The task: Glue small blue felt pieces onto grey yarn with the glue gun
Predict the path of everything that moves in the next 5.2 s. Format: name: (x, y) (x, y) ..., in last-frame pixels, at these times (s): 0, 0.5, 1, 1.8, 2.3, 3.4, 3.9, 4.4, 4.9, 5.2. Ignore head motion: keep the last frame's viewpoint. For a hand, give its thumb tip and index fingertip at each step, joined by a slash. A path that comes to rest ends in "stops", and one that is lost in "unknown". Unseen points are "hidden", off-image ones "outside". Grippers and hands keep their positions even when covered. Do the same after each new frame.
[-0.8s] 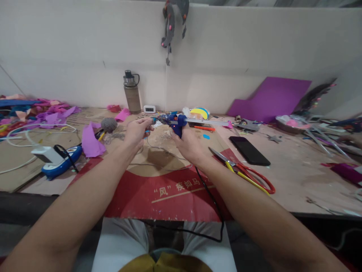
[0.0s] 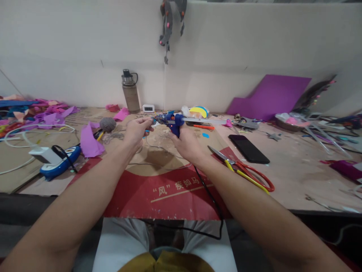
blue hot glue gun: (175, 122) (176, 122) (176, 121) (179, 122) hidden (196, 136) stops
small blue felt piece: (154, 121) (152, 120) (153, 120) (151, 119) (154, 119) (163, 121) (165, 123) (168, 129) (165, 128) (167, 131)
grey yarn strand: (141, 162) (140, 162) (140, 162) (140, 162) (153, 163) (168, 152) (169, 151) (174, 167) stops
left hand: (154, 119)/(153, 121) (152, 118)/(151, 120) (152, 118)/(151, 120) (149, 118)/(148, 120) (153, 118)/(152, 119) (160, 121)/(161, 124) (163, 122)/(163, 125) (168, 129)/(166, 130) (165, 128)/(163, 131) (165, 127)/(165, 131)

